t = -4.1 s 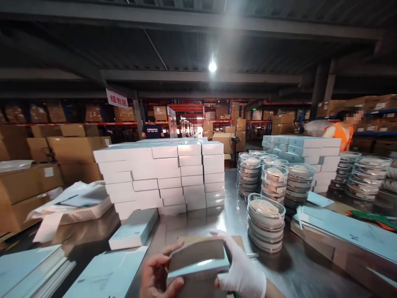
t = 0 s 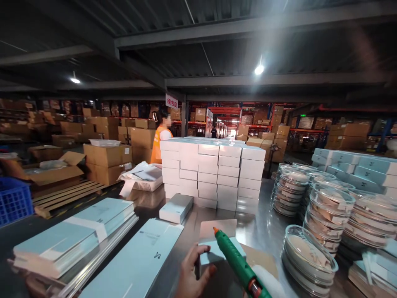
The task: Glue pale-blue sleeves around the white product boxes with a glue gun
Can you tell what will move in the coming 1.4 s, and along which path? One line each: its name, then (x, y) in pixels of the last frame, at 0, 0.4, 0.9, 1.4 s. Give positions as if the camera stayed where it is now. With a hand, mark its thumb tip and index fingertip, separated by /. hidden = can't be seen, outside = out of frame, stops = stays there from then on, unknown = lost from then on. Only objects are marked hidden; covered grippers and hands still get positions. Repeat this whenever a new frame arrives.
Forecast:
green glue gun: hidden hidden (258, 278) (269, 273)
pale-blue product box: (220, 261) (218, 262) (220, 264) (223, 275)
left hand: (212, 262)/(209, 251) (215, 264)/(211, 252) (208, 256)/(206, 245) (207, 270)/(202, 249)

